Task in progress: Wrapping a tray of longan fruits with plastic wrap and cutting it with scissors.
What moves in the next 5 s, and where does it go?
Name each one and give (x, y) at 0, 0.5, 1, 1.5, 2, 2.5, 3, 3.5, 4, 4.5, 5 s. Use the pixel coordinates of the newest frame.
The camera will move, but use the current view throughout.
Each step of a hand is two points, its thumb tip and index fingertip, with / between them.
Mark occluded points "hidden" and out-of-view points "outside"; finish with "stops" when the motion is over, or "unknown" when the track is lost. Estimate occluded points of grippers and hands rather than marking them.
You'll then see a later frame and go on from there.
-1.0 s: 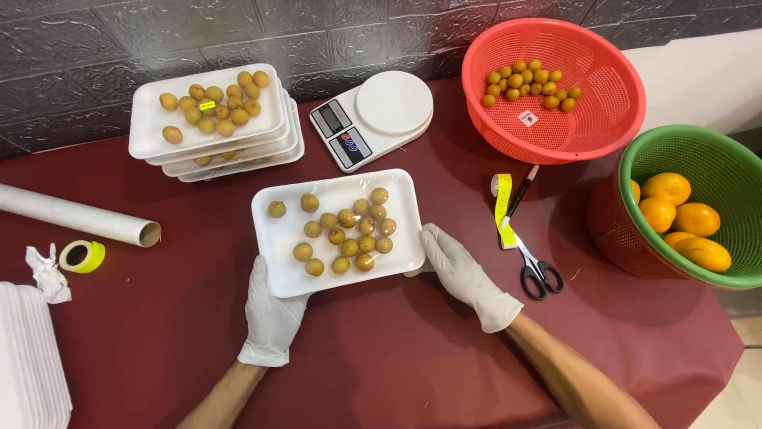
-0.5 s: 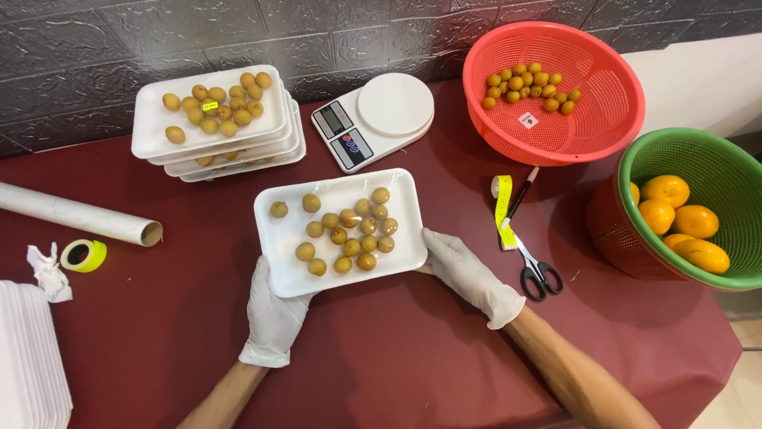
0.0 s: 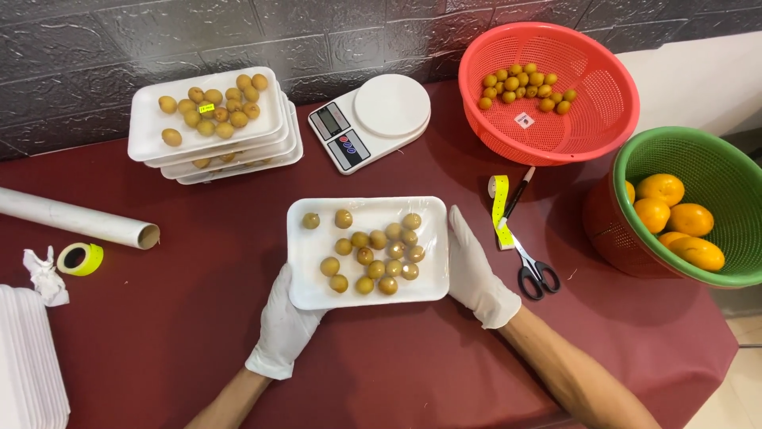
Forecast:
plastic-wrapped white tray of longans: (368, 251) (379, 306) (386, 319) (388, 319) (388, 316) (380, 303) (384, 314) (385, 316) (385, 322) (385, 313) (381, 295)
left hand: (289, 264)/(322, 241) (300, 260)/(319, 259) (316, 264)/(339, 258) (315, 265)/(341, 255) (314, 268)/(344, 263) (310, 262)/(334, 260) (318, 263)/(343, 257) (316, 267)/(339, 256) (316, 267)/(340, 257) (315, 268)/(338, 257) (299, 264)/(324, 260)
right hand: (452, 206)/(402, 214) (430, 221)/(404, 227) (408, 260)/(401, 252) (395, 264)/(395, 258) (395, 261)/(389, 270) (425, 235)/(388, 258) (407, 265)/(391, 272) (398, 254)/(384, 275) (392, 262)/(394, 293) (388, 255)/(399, 292) (435, 213)/(399, 233)

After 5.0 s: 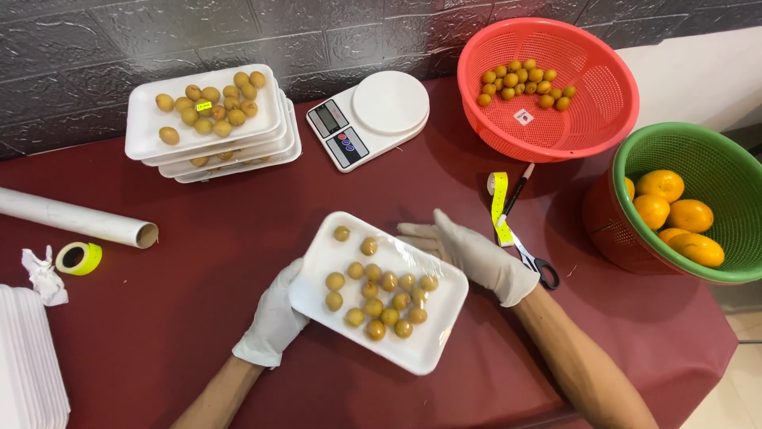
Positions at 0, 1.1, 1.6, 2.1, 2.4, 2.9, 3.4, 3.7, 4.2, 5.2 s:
plastic-wrapped white tray of longans: (379, 293) (363, 267) (369, 280) (368, 280) (368, 279) (356, 261) (354, 245) (358, 246) (360, 247) (356, 231)
left hand: (296, 263)/(321, 258) (279, 250)/(302, 250) (283, 253)/(306, 259) (283, 250)/(306, 261) (280, 253)/(304, 258) (274, 248)/(296, 246) (275, 246)/(295, 242) (278, 248)/(300, 241) (280, 250)/(303, 240) (295, 264)/(291, 243)
right hand: (432, 210)/(396, 231) (429, 216)/(411, 230) (434, 241)/(434, 254) (430, 241)/(421, 253) (428, 236)/(416, 236) (443, 205)/(405, 222) (437, 202)/(403, 200) (432, 205)/(400, 214) (434, 207)/(400, 212) (430, 211)/(410, 202)

